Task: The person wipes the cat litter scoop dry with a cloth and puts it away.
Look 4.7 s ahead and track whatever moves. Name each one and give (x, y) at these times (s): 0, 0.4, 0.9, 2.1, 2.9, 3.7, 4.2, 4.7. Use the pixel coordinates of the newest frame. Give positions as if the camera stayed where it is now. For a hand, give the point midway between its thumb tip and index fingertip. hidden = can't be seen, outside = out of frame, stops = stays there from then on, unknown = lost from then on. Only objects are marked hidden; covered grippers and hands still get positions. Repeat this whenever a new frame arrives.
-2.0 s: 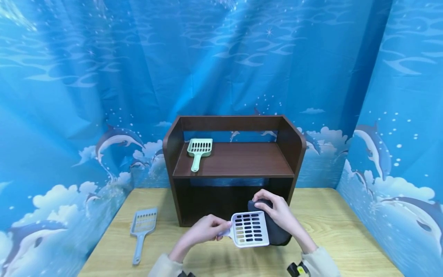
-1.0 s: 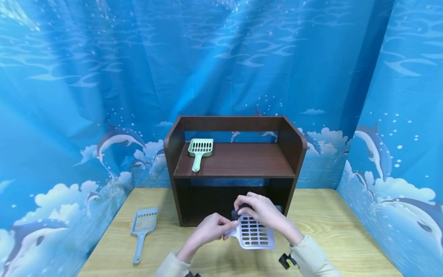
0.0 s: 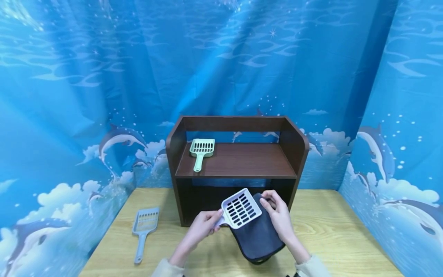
lavender litter scoop: (238, 211) (236, 204) (237, 202) (239, 210) (240, 208) (244, 216) (250, 223) (247, 217)
dark gray cloth: (258, 232) (255, 226) (250, 246) (261, 233) (257, 237) (265, 232) stops
left hand: (223, 218) (225, 215) (229, 214) (229, 222) (230, 220) (231, 226) (233, 231) (231, 226)
right hand: (261, 198) (264, 199) (245, 219) (263, 205) (259, 208) (266, 201) stops

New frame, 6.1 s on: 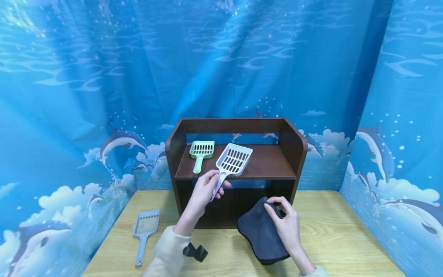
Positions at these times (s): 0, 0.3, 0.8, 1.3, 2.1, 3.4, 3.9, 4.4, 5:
lavender litter scoop: (232, 163) (229, 156) stops
left hand: (221, 174) (224, 164) (228, 159) (229, 160) (229, 162) (172, 174) (156, 198) (138, 227) (139, 241)
right hand: (266, 203) (267, 204) (268, 206) (267, 207) (266, 208) (262, 209) stops

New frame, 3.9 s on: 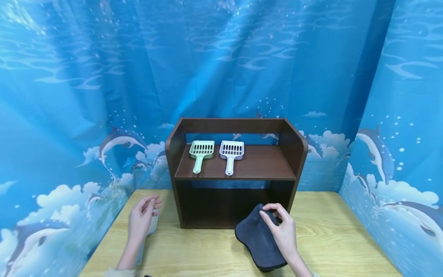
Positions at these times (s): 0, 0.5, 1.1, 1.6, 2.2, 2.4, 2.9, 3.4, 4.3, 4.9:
light blue litter scoop: (150, 228) (150, 228) (143, 229) (143, 232) (149, 228) (150, 227) (158, 230) (167, 233) (203, 223) (219, 219)
left hand: (155, 198) (137, 226) (138, 241) (141, 245) (142, 241) (142, 240) (148, 246) (154, 249) (189, 234) (207, 228)

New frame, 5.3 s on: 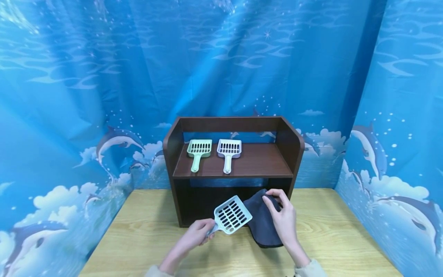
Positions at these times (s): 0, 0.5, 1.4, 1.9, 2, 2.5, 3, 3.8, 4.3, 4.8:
light blue litter scoop: (228, 218) (235, 213) (244, 215) (245, 217) (245, 216) (246, 212) (247, 212) (237, 208) stops
dark gray cloth: (264, 219) (259, 215) (262, 226) (265, 226) (268, 224) (270, 217) (266, 221) (258, 203) (260, 202) (265, 204)
left hand: (216, 227) (225, 223) (235, 226) (237, 227) (237, 226) (238, 224) (239, 224) (228, 218) stops
right hand: (265, 196) (242, 206) (251, 202) (251, 202) (247, 204) (243, 206) (255, 198) (239, 218) (242, 216) (251, 210)

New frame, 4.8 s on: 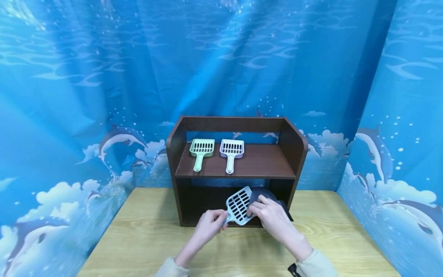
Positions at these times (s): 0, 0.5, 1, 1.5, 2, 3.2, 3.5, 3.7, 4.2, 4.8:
light blue litter scoop: (239, 209) (241, 209) (246, 217) (245, 215) (246, 217) (250, 218) (244, 213) (239, 209) (248, 216) (247, 231)
dark gray cloth: (267, 205) (270, 212) (274, 223) (271, 231) (269, 231) (263, 226) (262, 230) (262, 235) (263, 231) (270, 233)
left hand: (228, 218) (230, 219) (232, 225) (230, 225) (229, 226) (232, 229) (228, 223) (225, 220) (230, 228) (229, 234)
right hand: (253, 211) (256, 212) (258, 204) (258, 211) (258, 208) (267, 194) (268, 199) (271, 204) (269, 198) (257, 204)

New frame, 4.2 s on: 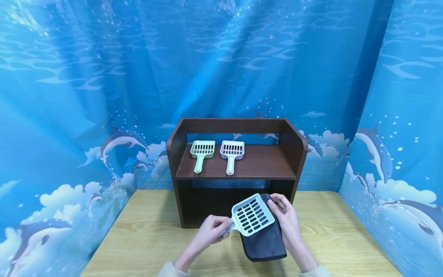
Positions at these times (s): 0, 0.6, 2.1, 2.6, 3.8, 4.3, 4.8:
light blue litter scoop: (248, 217) (247, 231) (249, 229) (246, 222) (241, 205) (242, 208) (244, 205)
dark gray cloth: (264, 232) (270, 233) (271, 232) (264, 229) (253, 242) (261, 233) (252, 250)
left hand: (230, 228) (229, 235) (229, 232) (227, 228) (234, 221) stops
right hand: (269, 198) (257, 205) (257, 204) (267, 199) (255, 214) (260, 208) (251, 224)

